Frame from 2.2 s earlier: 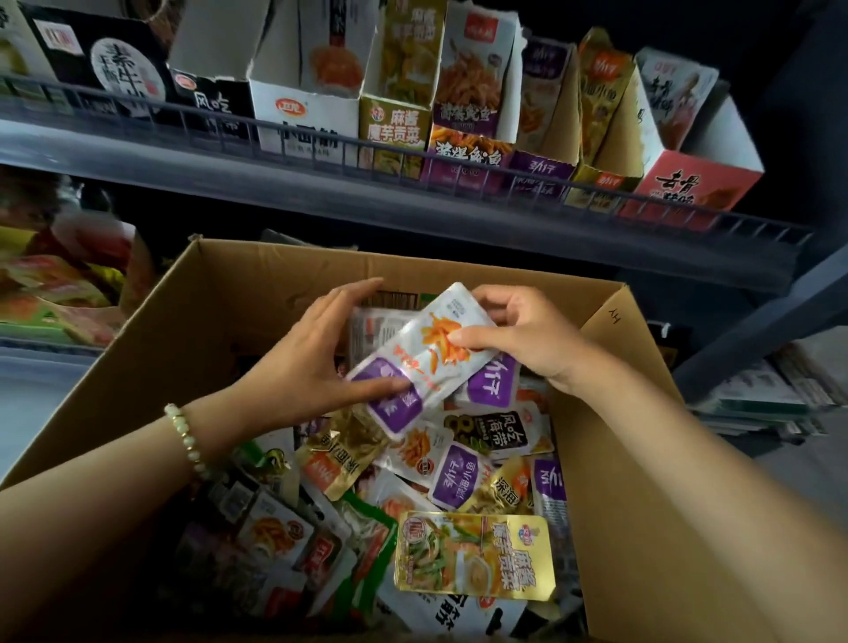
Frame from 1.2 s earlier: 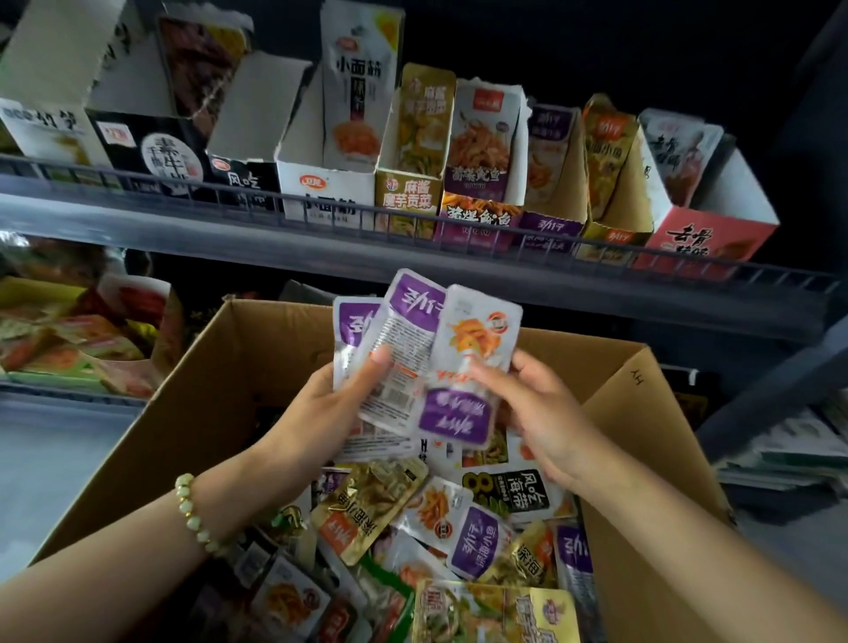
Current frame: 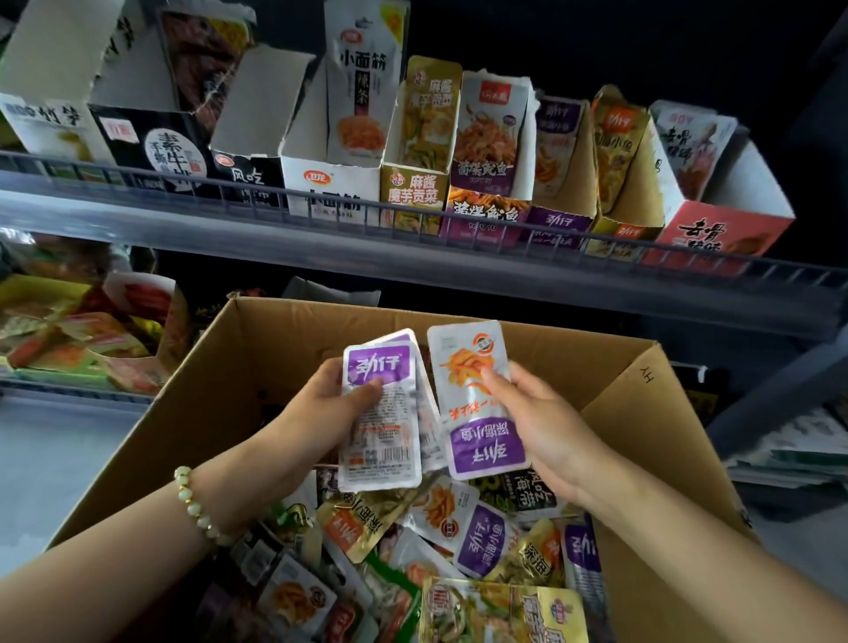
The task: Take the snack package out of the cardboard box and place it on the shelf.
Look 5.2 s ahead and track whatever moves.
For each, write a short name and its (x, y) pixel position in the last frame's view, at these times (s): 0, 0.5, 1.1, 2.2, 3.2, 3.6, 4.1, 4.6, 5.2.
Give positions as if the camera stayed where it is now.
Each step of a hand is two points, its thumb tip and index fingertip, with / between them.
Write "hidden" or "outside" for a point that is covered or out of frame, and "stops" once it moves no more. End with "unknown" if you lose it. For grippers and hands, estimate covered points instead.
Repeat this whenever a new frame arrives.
stack of purple and white snack packets: (431, 404) (479, 378) (438, 431) (429, 436) (435, 440) (444, 398) (455, 388) (575, 280) (666, 100)
left hand: (382, 379)/(379, 368) (369, 364)/(394, 387) (427, 447)/(439, 435) (440, 474)/(467, 466) (423, 500)/(445, 501) (431, 411)/(442, 395) (437, 412)/(446, 379) (561, 321)/(549, 317) (623, 127)/(603, 123)
right hand: (477, 369)/(460, 366) (468, 399)/(465, 357) (454, 426)/(482, 364) (442, 430)/(439, 356) (440, 440)/(434, 382) (472, 383)/(462, 358) (470, 394)/(468, 354) (628, 255)/(602, 221) (701, 85)/(687, 67)

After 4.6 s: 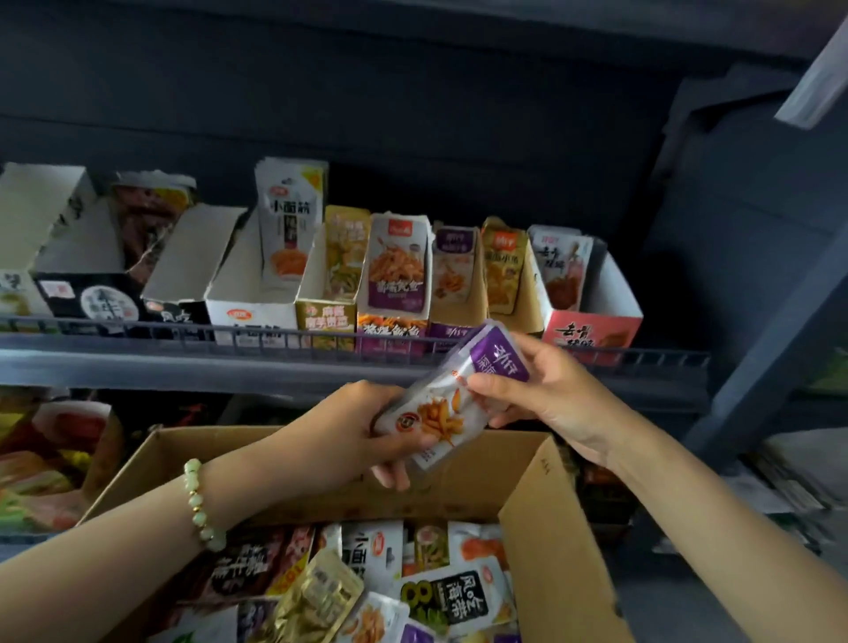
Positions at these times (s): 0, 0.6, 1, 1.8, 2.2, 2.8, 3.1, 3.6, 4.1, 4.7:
stack of purple and white snack packets: (453, 394) (514, 242) (481, 251) (459, 270) stops
gold foil snack packet: (315, 599) (315, 599) (315, 599) (315, 599) (315, 599) (315, 599) (315, 599) (315, 599) (291, 634) (307, 638)
left hand: (435, 436)/(429, 431) (477, 268)/(470, 260) (451, 285)/(430, 292) (442, 311)/(431, 310) (450, 308)/(433, 307) (458, 300)/(429, 306) (444, 307)/(427, 284) (323, 566)/(327, 499) (301, 624)/(309, 548) (341, 586)/(335, 550)
right hand: (474, 380)/(465, 345) (529, 236)/(525, 218) (484, 244)/(490, 230) (457, 257)/(451, 225) (456, 250)/(441, 215) (460, 251)/(455, 210) (480, 296)/(474, 257) (404, 540)/(397, 506) (361, 531)/(412, 518) (385, 535)/(401, 530)

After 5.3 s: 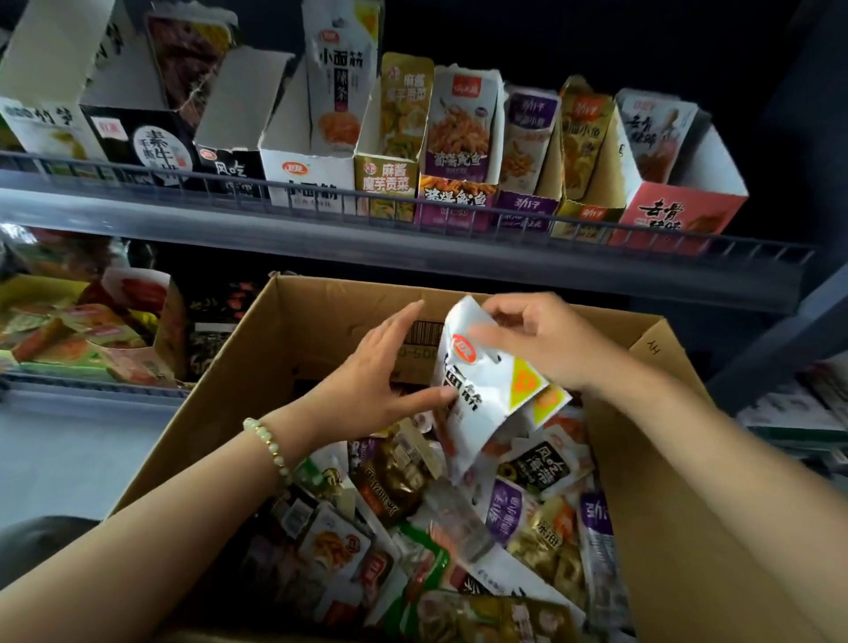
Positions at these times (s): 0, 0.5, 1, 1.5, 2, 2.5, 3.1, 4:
pair of white spicy strip packets: (484, 384) (422, 335) (442, 332) (446, 346) (410, 162) outside (341, 90) (338, 92)
left hand: (459, 393)/(435, 299) (448, 354)/(436, 329) (456, 379)/(425, 323) (452, 380)/(444, 326) (389, 204)/(400, 177) (285, 119)/(287, 92) (303, 126)/(284, 134) (295, 121)/(289, 100)
right hand: (465, 334)/(463, 341) (518, 269)/(502, 267) (469, 320)/(450, 313) (464, 318)/(461, 312) (428, 194)/(423, 164) outside (355, 72)/(366, 42) (359, 75)/(344, 17)

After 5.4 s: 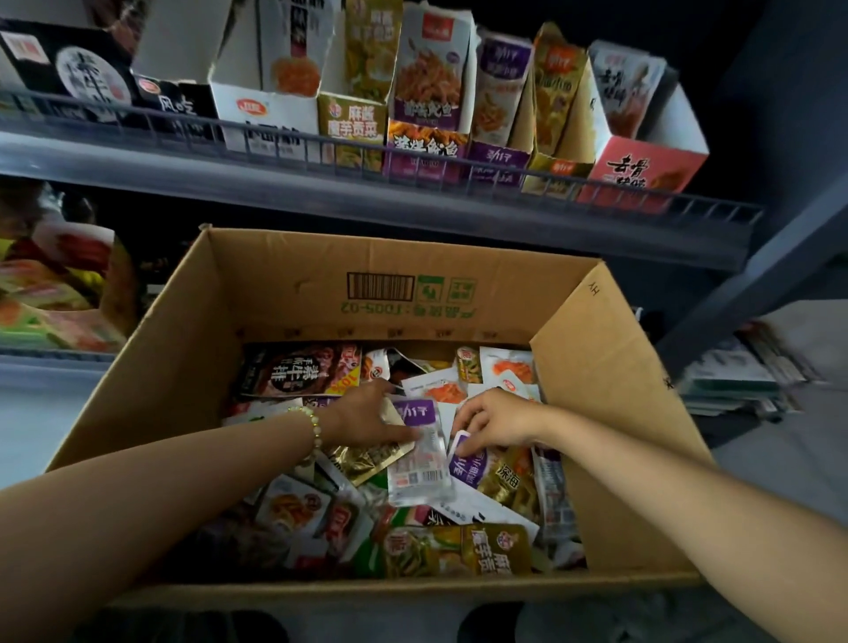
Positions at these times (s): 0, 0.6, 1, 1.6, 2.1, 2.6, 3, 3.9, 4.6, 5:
pair of purple and white snack packets: (466, 461) (427, 367) (422, 384) (426, 374) (450, 340) (451, 319) (488, 244) (519, 75) (499, 97) (499, 92)
left hand: (419, 433)/(397, 392) (382, 291)/(391, 300) (398, 288)/(409, 312) (437, 346)/(438, 337) (437, 369)/(441, 369) (422, 347)/(436, 343) (451, 277)/(459, 271) (495, 139)/(485, 145) (506, 144)/(485, 157) (503, 137)/(502, 131)
right hand: (454, 453)/(450, 432) (439, 326)/(446, 327) (426, 326)/(426, 332) (432, 322)/(449, 325) (469, 286)/(477, 278) (464, 296)/(458, 285) (508, 237)/(503, 205) (512, 70)/(527, 18) (500, 94)/(492, 37) (506, 79)/(513, 25)

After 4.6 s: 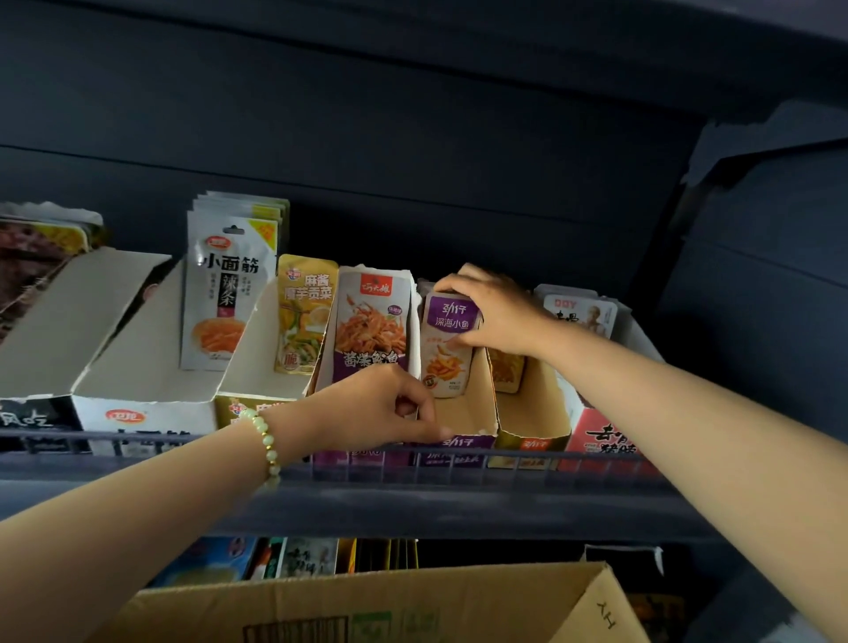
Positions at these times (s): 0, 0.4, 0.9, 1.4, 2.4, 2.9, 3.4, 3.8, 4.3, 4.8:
left hand: (457, 429)/(433, 439) (452, 426)/(451, 402) outside/(328, 571) outside outside outside outside outside outside outside
right hand: (448, 343)/(434, 290) (451, 334)/(454, 283) (489, 640)/(465, 540) outside outside outside outside outside outside outside

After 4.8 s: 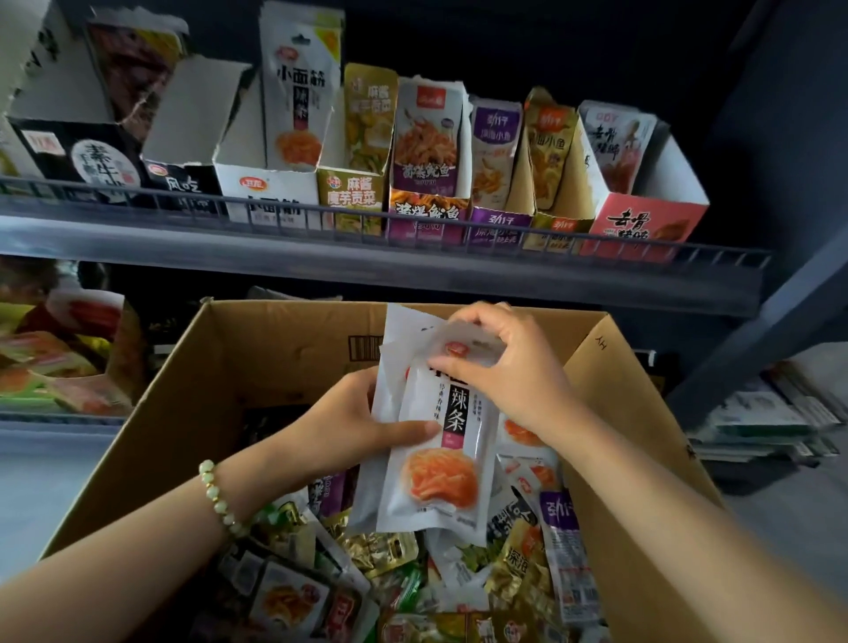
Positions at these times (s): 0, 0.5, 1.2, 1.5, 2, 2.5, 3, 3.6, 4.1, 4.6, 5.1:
stack of white spicy strip packets: (435, 427) (424, 362) (425, 362) (410, 446) (403, 437) (372, 281) (309, 38) (325, 77) (304, 127) (310, 109) (307, 127)
left hand: (436, 427)/(433, 395) (367, 319)/(346, 304) (403, 368)/(408, 364) (401, 449)/(392, 412) (398, 447)/(400, 411) (316, 202)/(338, 211) (151, 38)/(187, 58) (279, 117)/(247, 73) (251, 130)/(224, 97) (257, 150)/(229, 175) (256, 149)/(239, 175)
right hand: (428, 355)/(438, 323) (430, 365)/(417, 352) (427, 369)/(423, 340) (401, 442)/(426, 406) (409, 418)/(413, 394) (389, 230)/(388, 218) outside/(321, 1) (341, 43)/(342, 36) (304, 77)/(317, 58) (304, 41)/(317, 39) (315, 57)/(319, 17)

